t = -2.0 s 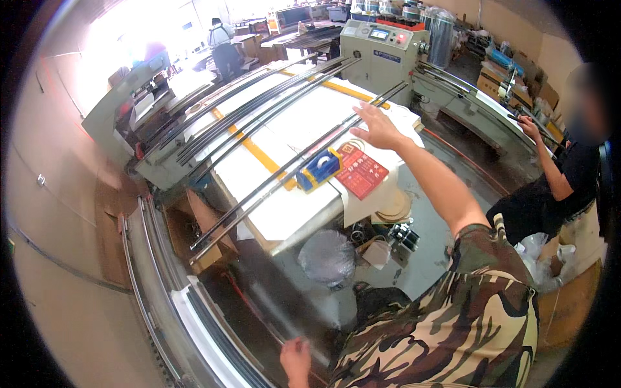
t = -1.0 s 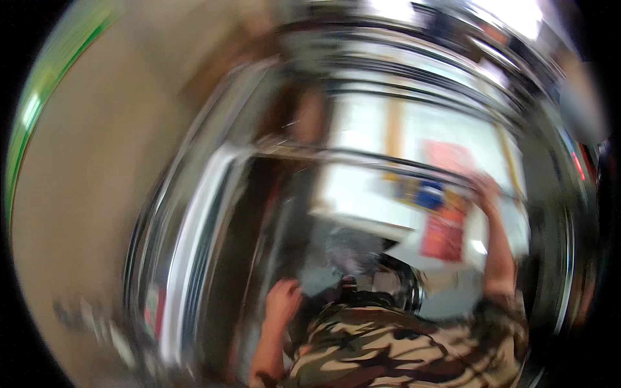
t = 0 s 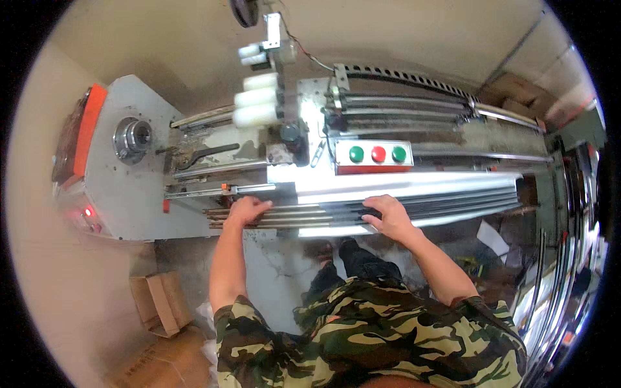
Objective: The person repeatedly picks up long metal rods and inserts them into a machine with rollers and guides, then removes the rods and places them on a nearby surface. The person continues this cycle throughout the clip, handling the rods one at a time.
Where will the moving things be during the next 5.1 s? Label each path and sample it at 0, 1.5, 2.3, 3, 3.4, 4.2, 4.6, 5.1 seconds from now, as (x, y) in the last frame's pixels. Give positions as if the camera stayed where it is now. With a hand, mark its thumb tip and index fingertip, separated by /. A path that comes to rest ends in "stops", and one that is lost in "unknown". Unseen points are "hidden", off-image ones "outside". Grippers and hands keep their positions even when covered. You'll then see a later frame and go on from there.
long dark wrapped rod with bare metal end: (364, 207) (337, 129) (340, 129) (325, 122) (337, 124) (332, 117) (317, 137) (300, 129)
sliding carriage with white rollers and tape arm: (296, 121) (296, 121) (296, 121) (296, 121) (296, 121) (296, 121) (293, 113) (266, 114)
left hand: (270, 203)/(258, 209) (257, 109)/(255, 105) (260, 120)/(262, 104) (254, 116)/(255, 117) (264, 116)/(265, 100) (264, 120)/(267, 103) (265, 123)/(267, 110) (240, 125)/(241, 110)
right hand: (366, 219)/(366, 204) (301, 112)/(320, 118) (312, 109)/(323, 111) (304, 113)/(312, 99) (304, 109)/(309, 109) (297, 120)/(296, 102) (276, 158)/(284, 155) (246, 156)/(256, 155)

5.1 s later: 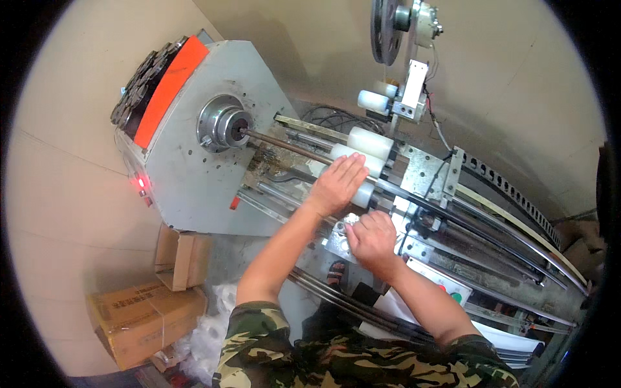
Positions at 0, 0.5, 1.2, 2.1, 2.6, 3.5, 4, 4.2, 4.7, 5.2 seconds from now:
long dark wrapped rod with bare metal end: (408, 195) (418, 193) (446, 203) (445, 176) stops
sliding carriage with white rollers and tape arm: (388, 184) (391, 191) (397, 202) stops
small dark cutter: hidden hidden hidden hidden hidden hidden hidden (406, 228) (384, 288) (327, 262)
left hand: (356, 184)/(364, 168) (344, 184)/(355, 167) (345, 189)/(363, 168) (276, 245)/(264, 226) (274, 324)/(274, 316) (266, 283)/(268, 284) unknown
right hand: (347, 228)/(358, 233) (341, 233)/(351, 235) (393, 314)/(418, 286) (500, 243)/(523, 224) (500, 245)/(521, 228) (483, 226)/(506, 219) (389, 255)/(393, 250) (399, 238)/(408, 232) (379, 284)/(379, 284) (321, 265)/(329, 266)

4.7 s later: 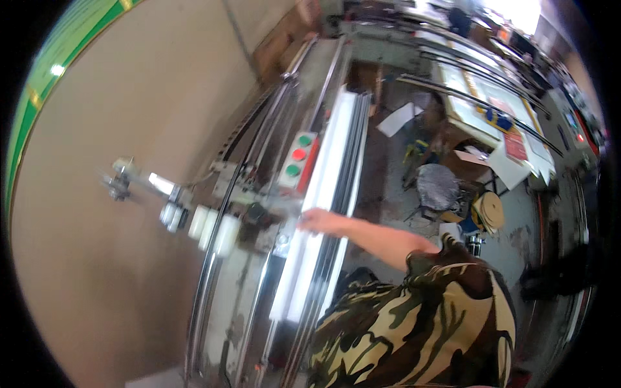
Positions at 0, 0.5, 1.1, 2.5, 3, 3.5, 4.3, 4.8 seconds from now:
small dark cutter: (301, 222) (289, 273) (308, 296) (304, 319) (308, 310) (313, 303) (321, 268) (328, 231)
right hand: (295, 224)/(300, 228) (291, 276)/(294, 273) (302, 298)/(313, 291) (298, 319)/(308, 314) (301, 311)/(310, 305) (307, 305)/(316, 300) (313, 273)/(324, 266) (320, 239)/(332, 231)

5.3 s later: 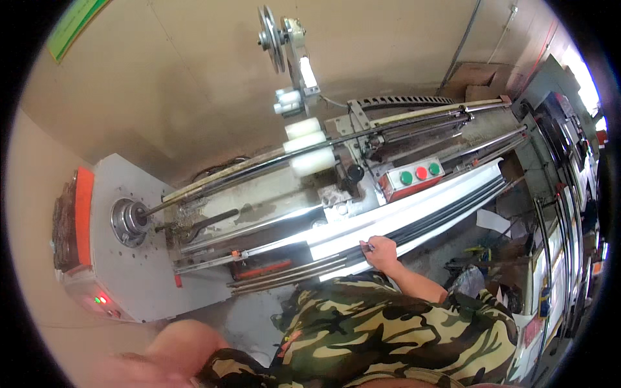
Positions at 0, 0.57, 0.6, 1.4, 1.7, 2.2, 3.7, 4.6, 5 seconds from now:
long dark wrapped rod with bare metal end: (325, 144) (325, 144) (325, 144) (325, 144) (325, 144) (325, 144) (379, 151) (377, 154) (383, 153)
small dark cutter: (370, 247) (406, 227) (407, 223) (415, 206) (380, 181) hidden hidden hidden hidden
left hand: (204, 383)/(197, 367) (289, 305)/(290, 315) (288, 308)/(289, 320) (329, 312)/(330, 312) (322, 318)/(318, 324) (285, 204)/(262, 198) (340, 181)/(323, 193) (342, 179)/(330, 188) (340, 183)/(333, 182)
right hand: (361, 243)/(372, 248) (395, 226)/(405, 229) (396, 224)/(406, 227) (411, 212)/(408, 210) (391, 192)/(387, 189) (341, 201)/(343, 196) (334, 167)/(346, 168) (357, 206)/(352, 205) (357, 200)/(358, 193)

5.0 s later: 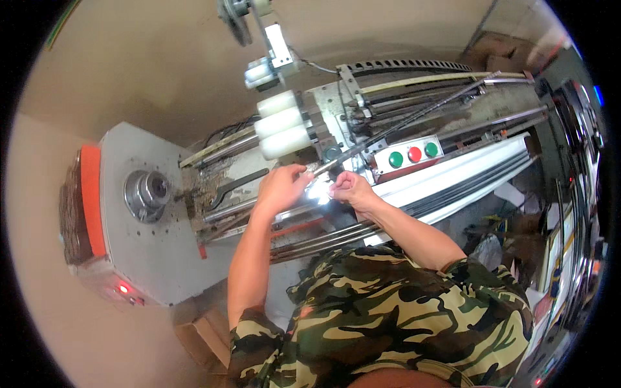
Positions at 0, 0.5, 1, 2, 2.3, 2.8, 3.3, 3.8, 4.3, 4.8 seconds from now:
long dark wrapped rod with bare metal end: (367, 144) (377, 151) (376, 157) (373, 158) (384, 146) (418, 164) (425, 194) (417, 191) (404, 201) (404, 201)
small clear tape roll: (331, 191) (346, 199) (344, 206) (323, 208) (309, 206) (318, 195) (318, 195) (318, 195) hidden hidden
left hand: (308, 175)/(302, 171) (320, 196)/(320, 186) (321, 203)/(320, 207) (311, 208)/(307, 198) (304, 217)/(299, 206) (306, 245)/(302, 233) (290, 247)/(282, 244) (294, 230)/(284, 228) (295, 240)/(283, 239) (298, 246)/(284, 243)
right hand: (329, 193)/(333, 185) (339, 207)/(354, 200) (336, 183)/(332, 201) (326, 226)/(328, 223) (318, 214)/(311, 198) (388, 170)/(382, 181) (428, 181)/(418, 189) (400, 195)/(412, 190) (407, 212)/(409, 205) (416, 210)/(419, 194)

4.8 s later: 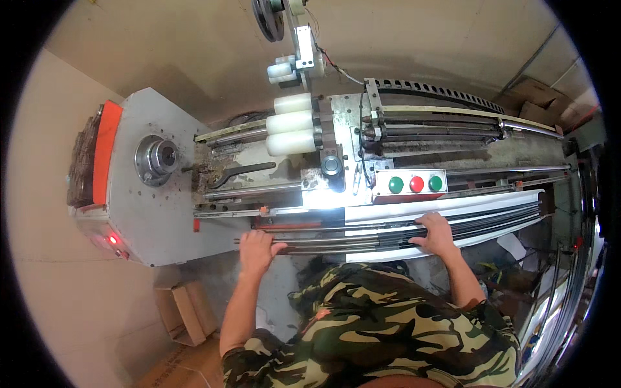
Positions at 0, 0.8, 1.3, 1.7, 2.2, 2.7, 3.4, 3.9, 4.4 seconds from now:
long dark wrapped rod with bare metal end: (403, 234) (394, 190) (377, 139) (373, 131) (374, 130) (369, 123) (366, 127) (358, 128) (360, 129)
left hand: (286, 246)/(272, 240) (304, 134)/(300, 131) (292, 143)/(291, 141) (291, 151)/(296, 145) (289, 143)/(290, 121) (285, 131)/(284, 127) (294, 134)/(290, 134) (300, 138)/(297, 135) (300, 143)/(290, 137)
right hand: (412, 239)/(419, 224) (377, 194)/(396, 190) (365, 140)/(382, 143) (364, 133)/(379, 135) (359, 133)/(371, 131) (352, 130)/(362, 123) (344, 135)/(348, 126) (342, 130)/(347, 129) (342, 132)/(348, 138)

